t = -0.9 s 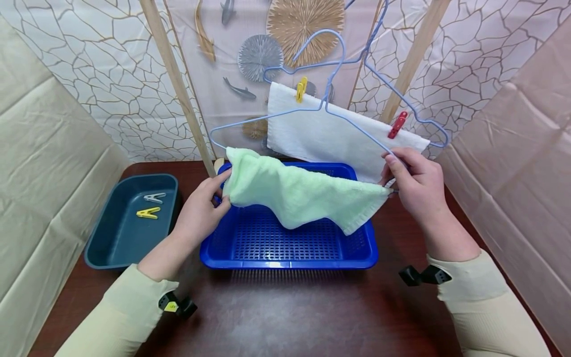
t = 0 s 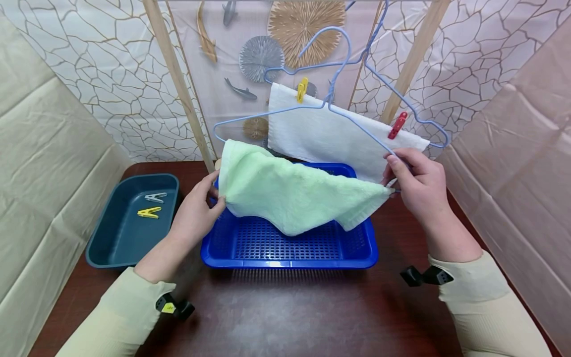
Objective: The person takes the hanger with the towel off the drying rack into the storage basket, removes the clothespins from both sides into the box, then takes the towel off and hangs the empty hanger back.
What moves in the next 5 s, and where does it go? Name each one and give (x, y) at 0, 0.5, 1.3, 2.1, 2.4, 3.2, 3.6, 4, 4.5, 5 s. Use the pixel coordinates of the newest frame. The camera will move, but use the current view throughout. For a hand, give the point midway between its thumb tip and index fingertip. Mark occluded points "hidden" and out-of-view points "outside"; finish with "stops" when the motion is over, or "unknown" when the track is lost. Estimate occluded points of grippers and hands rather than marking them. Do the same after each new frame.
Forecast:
left hand: (229, 183) (233, 184) (233, 154) (232, 155) (232, 159) (228, 164) (226, 167) (224, 168) stops

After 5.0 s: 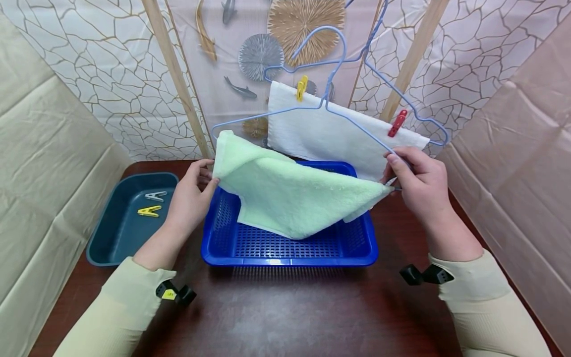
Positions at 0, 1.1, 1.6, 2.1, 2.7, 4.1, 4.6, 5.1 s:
left hand: (222, 170) (221, 172) (222, 172) (226, 168) (219, 157) (226, 175) (227, 179) (228, 175)

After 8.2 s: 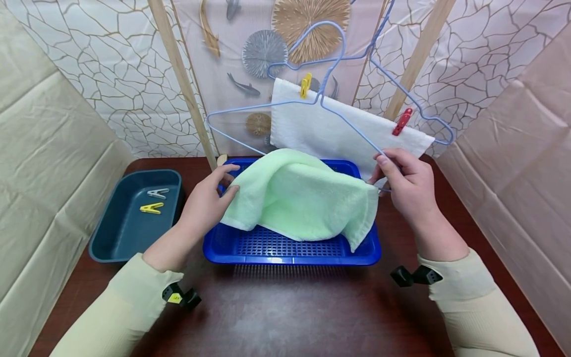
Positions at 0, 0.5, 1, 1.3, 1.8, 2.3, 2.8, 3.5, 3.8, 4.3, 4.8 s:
light blue wire hanger: (319, 103) (320, 103) (316, 104) (316, 105) (312, 106) (309, 108) (313, 105) (313, 106) (314, 105) stops
left hand: (246, 177) (248, 178) (258, 176) (264, 173) (272, 170) (281, 171) (271, 171) (259, 170) (257, 170) (259, 175) (261, 179)

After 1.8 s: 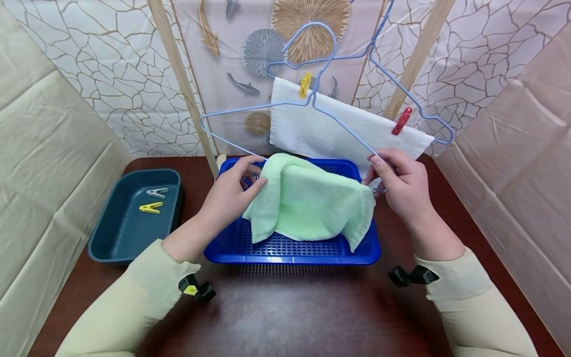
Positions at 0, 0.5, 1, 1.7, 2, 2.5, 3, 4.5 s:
left hand: (272, 170) (280, 170) (271, 171) (258, 170) (257, 170) (258, 175) (261, 179) (272, 178)

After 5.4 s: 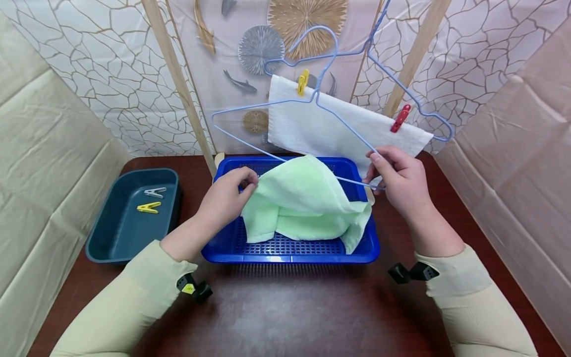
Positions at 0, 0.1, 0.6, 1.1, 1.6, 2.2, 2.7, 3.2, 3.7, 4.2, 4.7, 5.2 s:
light green towel: (303, 203) (302, 203) (293, 222) stops
light blue wire hanger: (315, 102) (316, 102) (320, 103) (318, 102) (309, 91) (279, 45) (255, 32) (231, 48) (220, 60) stops
left hand: (263, 184) (262, 185) (258, 187) (250, 181) (225, 155) (194, 111) (195, 102) (195, 106) stops
right hand: (374, 157) (375, 157) (378, 156) (377, 156) (376, 143) (355, 101) (327, 82) (301, 94) (290, 107) (294, 107) (321, 118) (368, 119)

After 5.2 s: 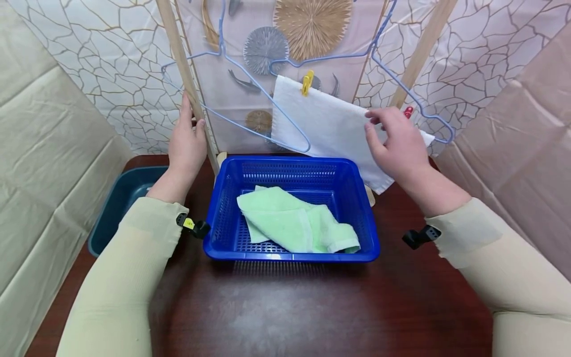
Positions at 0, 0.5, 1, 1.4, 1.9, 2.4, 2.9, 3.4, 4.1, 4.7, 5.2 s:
blue notched wire hanger: (371, 57) (371, 57) (371, 57) (371, 57) (371, 57) (369, 50) (383, 25) (379, 52) (371, 94) (355, 129) (351, 150)
white towel: (346, 129) (346, 129) (346, 129) (346, 129) (351, 132) (350, 128) (354, 118) (353, 137) (345, 163) (338, 183) (338, 193)
yellow clothespin: (307, 82) (307, 82) (307, 82) (307, 82) (311, 85) (307, 81) (308, 57) (305, 82) (301, 114) (296, 147) (293, 166)
red clothespin: (408, 112) (408, 112) (408, 112) (408, 112) (408, 120) (408, 112) (419, 99) (420, 124) (412, 155) (402, 179) (398, 195)
left hand: (202, 105) (201, 106) (203, 106) (203, 105) (202, 107) (203, 111) (205, 115) (207, 118) (208, 123) stops
right hand: (371, 119) (427, 97) (426, 107) (419, 108) (423, 106) (426, 97) (440, 83) (438, 109) (427, 146) (413, 173) (409, 189)

